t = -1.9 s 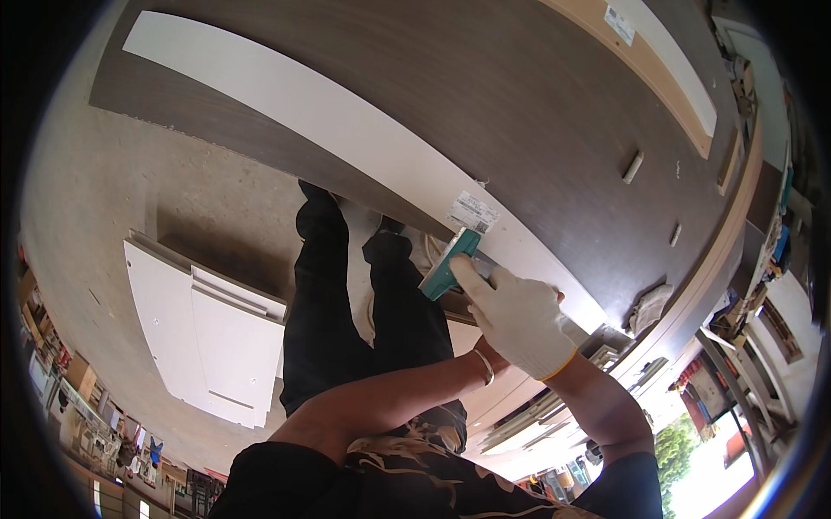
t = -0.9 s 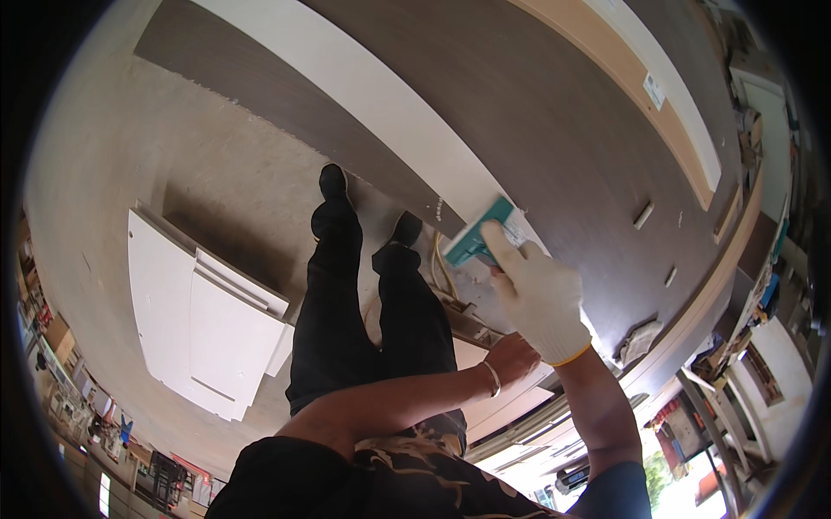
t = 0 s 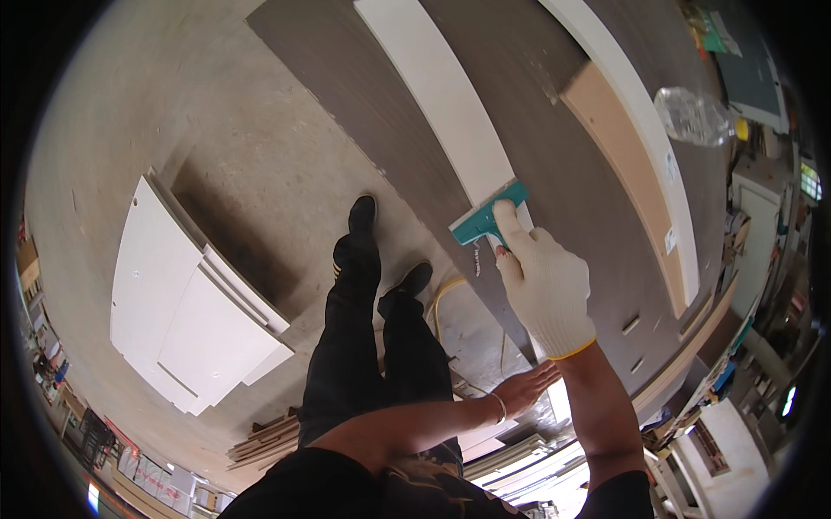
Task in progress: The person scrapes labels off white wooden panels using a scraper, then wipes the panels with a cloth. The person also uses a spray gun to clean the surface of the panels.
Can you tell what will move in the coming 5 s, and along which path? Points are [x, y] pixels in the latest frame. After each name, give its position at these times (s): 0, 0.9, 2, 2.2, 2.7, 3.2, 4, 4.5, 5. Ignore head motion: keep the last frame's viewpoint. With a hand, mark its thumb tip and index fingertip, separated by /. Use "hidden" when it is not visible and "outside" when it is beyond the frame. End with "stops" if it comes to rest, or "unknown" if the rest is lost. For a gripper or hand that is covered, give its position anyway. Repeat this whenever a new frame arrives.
teal hand scraper: [492, 217] hidden [402, 18] [389, 16] [272, 60] [484, 351] [526, 333] [533, 351] [552, 396]
narrow white panel with label: [517, 221] [516, 240] [513, 232] [521, 248] [530, 278] [501, 303] [526, 314] [525, 310] [516, 307]
left hand: [529, 373]/[556, 367] [532, 399]/[550, 381] [527, 268]/[536, 240] [528, 270]/[538, 242] [491, 273]/[526, 242] [422, 236]/[467, 234] [523, 296]/[549, 301] [508, 312]/[541, 301] [494, 309]/[540, 300]
right hand: [508, 255]/[504, 204] outside [436, 29]/[407, 12] [432, 27]/[405, 10] [359, 94]/[418, 85] [464, 376]/[498, 363] [532, 333]/[527, 323] [536, 354]/[538, 339] [550, 394]/[557, 388]

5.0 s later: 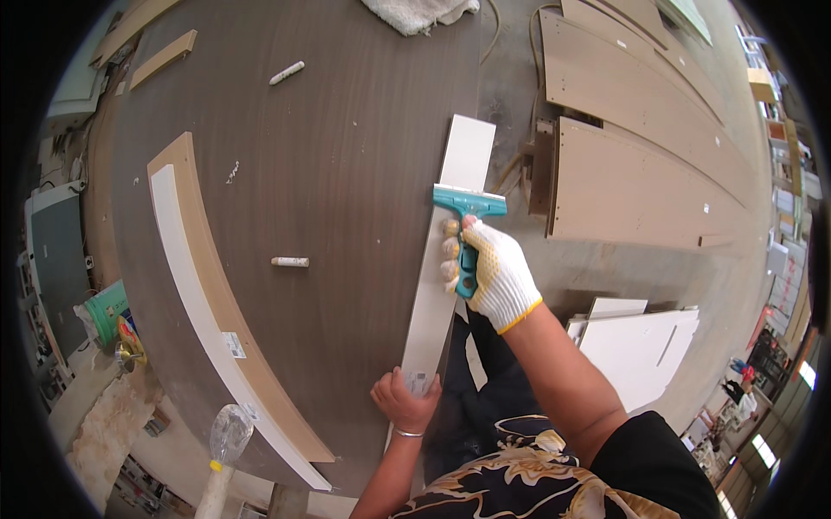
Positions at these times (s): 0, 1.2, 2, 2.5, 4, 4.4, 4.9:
teal hand scraper: [467, 209] [429, 285] [432, 292] [455, 184] [427, 367] [425, 336] [432, 318]
narrow white panel with label: [419, 363] [418, 370] [417, 376] [420, 369] [413, 389] [411, 385] [413, 381]
left hand: [436, 375]/[398, 368] [439, 378]/[398, 371] [438, 379]/[398, 369] [434, 377]/[398, 369] [410, 387]/[391, 371] [432, 395]/[394, 376] [430, 392]/[393, 375]
right hand: [467, 216]/[451, 229] [427, 291]/[417, 307] [431, 300]/[421, 315] [448, 192]/[439, 202] [426, 380]/[418, 388] [424, 343]/[413, 351] [434, 327]/[419, 339]

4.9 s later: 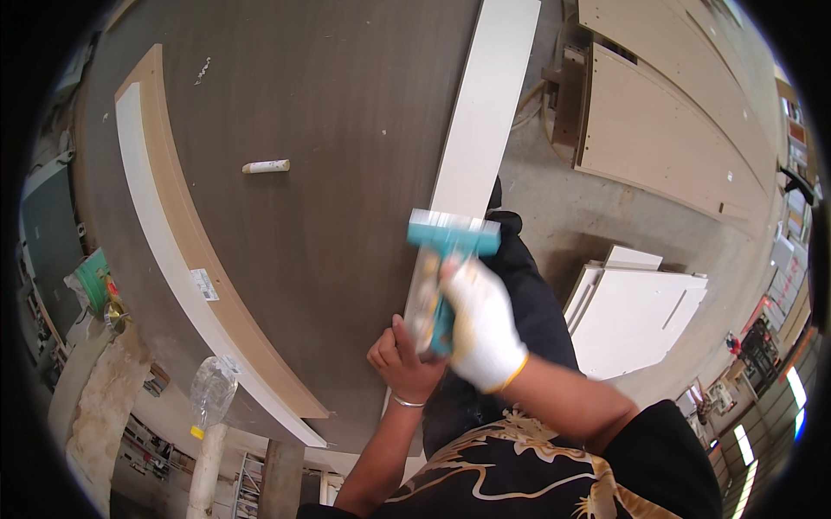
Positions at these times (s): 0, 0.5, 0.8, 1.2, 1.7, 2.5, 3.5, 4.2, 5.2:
teal hand scraper: [452, 241] [459, 246] [485, 167] [519, 29] [603, 101] [570, 236] [539, 267] [537, 275] [550, 278]
narrow white panel with label: [421, 324] [419, 321] [424, 314] [422, 318] [422, 316] [426, 306] [426, 306] [424, 317] [439, 284]
left hand: [440, 337]/[396, 316] [442, 339]/[391, 317] [440, 339]/[389, 319] [437, 339]/[388, 321] [433, 341]/[389, 322] [535, 254]/[524, 206] unknown
right hand: [454, 252]/[433, 269] [458, 254]/[436, 268] [485, 172]/[464, 187] [513, 34]/[500, 40] [611, 109]/[594, 113] [580, 242]/[563, 244] [544, 276]/[535, 279] [543, 282]/[533, 286] [555, 288]/[547, 290]

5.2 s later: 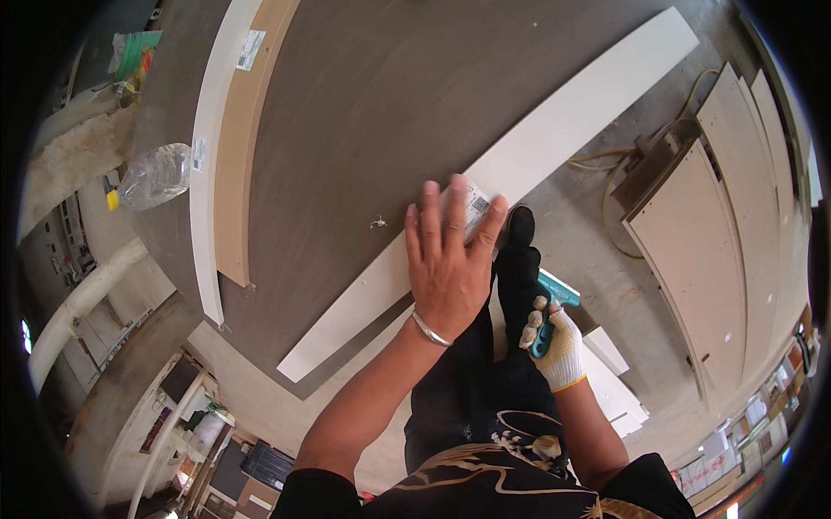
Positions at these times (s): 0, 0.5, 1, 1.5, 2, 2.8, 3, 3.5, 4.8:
teal hand scraper: [556, 293] [576, 291] [585, 292] [573, 289] [564, 290] [552, 277] [548, 275] [553, 273] [584, 244]
narrow white panel with label: [473, 202] [416, 190] [411, 176] [396, 182] [402, 190] [354, 147] [381, 154] [410, 186] [410, 186]
long white panel with label: [201, 143] [201, 143] [201, 143] [201, 143] [201, 143] [201, 143] [201, 143] [201, 143] [322, 189]
left hand: [486, 245]/[492, 199] [405, 208]/[400, 179] [394, 197]/[397, 179] [356, 207]/[362, 195] [367, 208]/[367, 196] [319, 153]/[310, 145] [355, 180]/[337, 163] [439, 266]/[412, 225] [353, 211]/[297, 181]
right hand: [554, 306]/[545, 303] [573, 300]/[566, 299] [583, 300]/[577, 300] [570, 300]/[564, 298] [563, 300]/[555, 299] [551, 286]/[542, 287] [547, 287]/[539, 284] [556, 281]/[543, 279] [583, 264]/[564, 259]

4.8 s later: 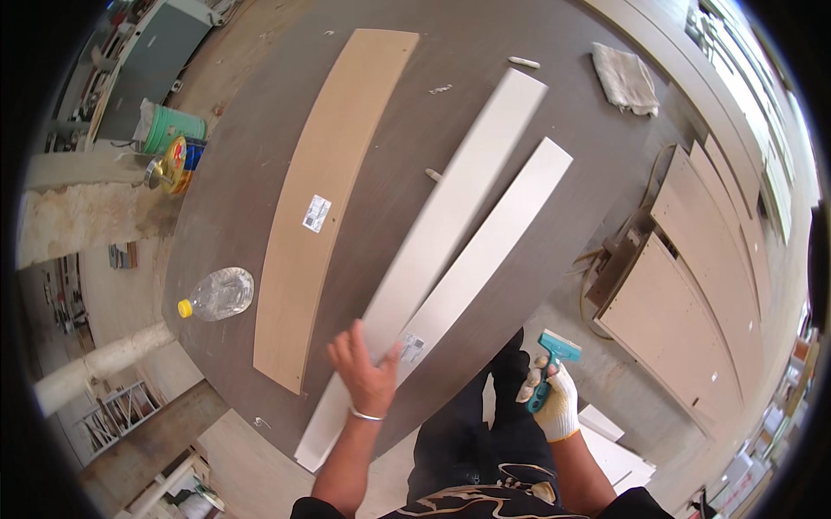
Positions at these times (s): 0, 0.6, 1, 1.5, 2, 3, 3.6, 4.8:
teal hand scraper: [557, 352] [446, 335] [477, 304] [562, 189] [588, 149] [591, 141] [591, 114] [529, 211]
long white panel with label: [380, 331] [424, 342] stops
left hand: [400, 345]/[358, 322] [421, 337]/[403, 317] [428, 349]/[406, 321] [426, 356]/[400, 326] [424, 361]/[399, 329] [428, 360]/[402, 328] [431, 358]/[404, 327] [436, 352]/[406, 328]
right hand: [557, 365]/[544, 363] [441, 347]/[429, 354] [471, 311]/[456, 315] [556, 197]/[546, 198] [583, 155]/[577, 159] [596, 149]/[591, 155] [594, 117]/[586, 121] [528, 219]/[516, 224]

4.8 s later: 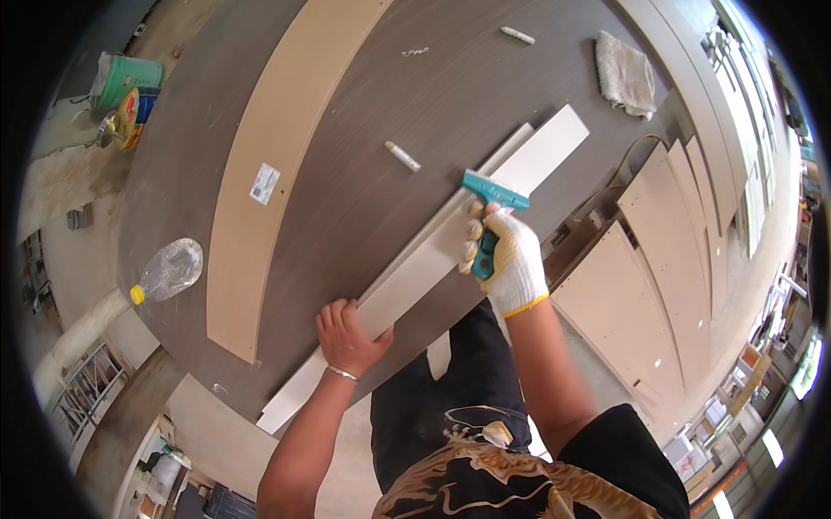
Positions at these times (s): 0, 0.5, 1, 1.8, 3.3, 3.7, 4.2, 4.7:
teal hand scraper: [493, 199] [607, 116] [443, 308] [496, 292] [362, 288] [361, 286] [356, 314] [370, 312]
long white panel with label: [375, 313] [376, 314] [377, 311] [373, 324] [409, 276] [408, 266] [405, 270] [415, 261]
left hand: [384, 323]/[355, 300] [379, 327]/[353, 300] [381, 327]/[354, 292] [421, 352]/[391, 327] [528, 258]/[520, 239] [523, 259]/[515, 239] [511, 256]/[500, 231] [528, 242]/[506, 214]
right hand: [491, 206]/[477, 210] [607, 120]/[594, 118] [445, 323]/[438, 329] [501, 304]/[497, 313] [394, 293]/[362, 290] [392, 290]/[360, 287] [388, 318]/[354, 314] [406, 322]/[366, 315]

